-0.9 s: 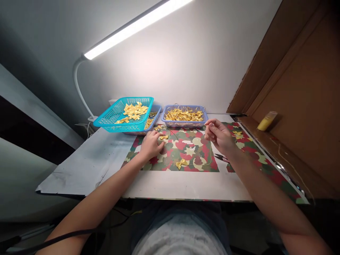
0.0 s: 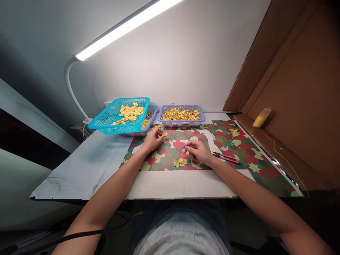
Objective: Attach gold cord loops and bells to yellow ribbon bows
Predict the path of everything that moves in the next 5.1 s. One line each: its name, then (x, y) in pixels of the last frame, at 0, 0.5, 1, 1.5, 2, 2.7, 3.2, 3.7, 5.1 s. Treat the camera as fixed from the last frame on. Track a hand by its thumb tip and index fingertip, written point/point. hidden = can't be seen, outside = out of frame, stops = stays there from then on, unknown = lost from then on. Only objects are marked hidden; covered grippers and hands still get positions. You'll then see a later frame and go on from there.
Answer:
yellow ribbon bow with bell: (164, 135) (182, 142) (185, 147) (185, 147) (185, 147) (183, 146) (183, 144) hidden hidden
left hand: (165, 136)/(163, 135) (184, 146)/(179, 144) (185, 149)/(181, 147) (184, 149)/(183, 144) (184, 150)/(179, 147) (179, 142)/(179, 145) (178, 140)/(176, 145) (119, 109)/(117, 109) (173, 133)/(173, 134)
right hand: (184, 147)/(184, 149) (185, 145)/(184, 147) (186, 144)/(185, 144) (187, 145)/(185, 146) (190, 144)/(187, 145) (189, 144)/(187, 145) (189, 142)/(187, 144) (189, 142)/(187, 144) (185, 145)/(185, 147)

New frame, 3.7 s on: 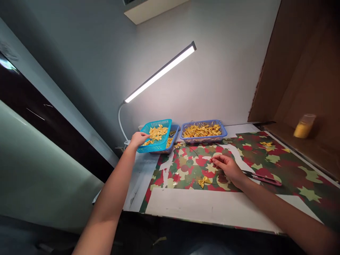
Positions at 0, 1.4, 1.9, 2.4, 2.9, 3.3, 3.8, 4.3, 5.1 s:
yellow ribbon bow: (204, 182) (204, 182) (204, 182) (204, 182) (204, 182) (204, 182) (207, 179) (203, 169) (200, 160)
small silver bell: hidden hidden (206, 159) (208, 162) (213, 173) (219, 184) (219, 184) hidden hidden
gold cord: hidden hidden hidden hidden hidden (216, 174) (220, 166) (214, 156) hidden
left hand: (150, 131)/(149, 131) (195, 149)/(195, 149) (207, 159)/(207, 158) (208, 162)/(208, 161) (207, 159)/(206, 161) (207, 170)/(204, 166) (205, 180)/(205, 177) (202, 170)/(201, 171) (203, 162)/(200, 160)
right hand: (211, 159)/(210, 160) (208, 161)/(209, 163) (209, 163)/(209, 165) (208, 164)/(208, 166) (207, 163)/(205, 163) (210, 158)/(211, 160) (227, 139)/(226, 142) (228, 121)/(227, 127) (204, 159)/(206, 165)

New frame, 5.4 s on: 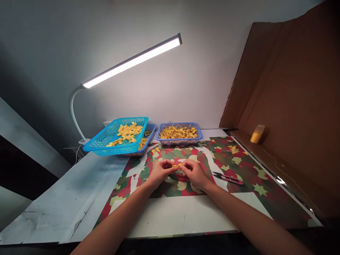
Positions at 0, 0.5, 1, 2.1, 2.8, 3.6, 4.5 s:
left hand: (180, 169)/(175, 167) (180, 170)/(173, 170) (179, 169)/(173, 170) (177, 169)/(174, 170) (177, 170)/(175, 171) stops

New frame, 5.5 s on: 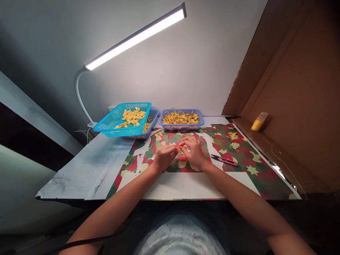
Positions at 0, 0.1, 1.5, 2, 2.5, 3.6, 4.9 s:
yellow ribbon bow: (180, 149) (180, 150) (175, 162) (175, 162) hidden (173, 163) (175, 177)
gold cord: hidden hidden (195, 150) (194, 150) hidden (190, 123) (186, 144)
right hand: (180, 146)/(180, 149) (181, 142)/(181, 145) (210, 121)/(213, 123) (204, 126)/(208, 128) (205, 125)/(208, 126) (209, 89)/(210, 88) (202, 113)/(200, 114)

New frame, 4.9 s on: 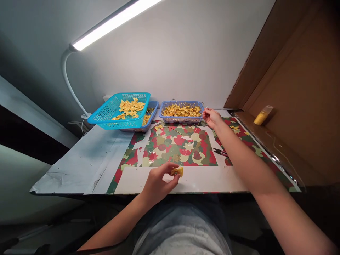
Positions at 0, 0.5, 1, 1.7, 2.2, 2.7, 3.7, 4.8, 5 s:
yellow ribbon bow: (178, 171) (177, 174) (180, 164) (183, 162) (181, 161) stops
gold cord: (192, 138) (180, 140) (180, 137) (179, 139) (180, 131) stops
left hand: (176, 173)/(177, 171) (175, 174)/(173, 177) (179, 172)/(186, 172) (179, 165)/(183, 164) (161, 131)/(160, 122) (158, 128)/(157, 132) (171, 136)/(169, 134) (173, 134)/(172, 136) (175, 136)/(171, 139)

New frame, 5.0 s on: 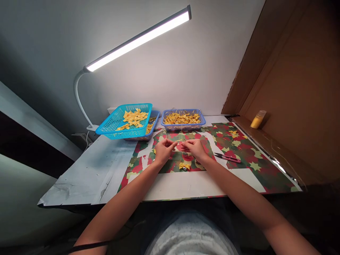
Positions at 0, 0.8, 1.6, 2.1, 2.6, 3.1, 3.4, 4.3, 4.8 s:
left hand: (178, 142)/(174, 146) (179, 141)/(175, 145) (180, 145)/(178, 145) (181, 144)/(180, 150) (182, 146)/(181, 153) (183, 149)/(182, 149) (182, 146)/(181, 147) stops

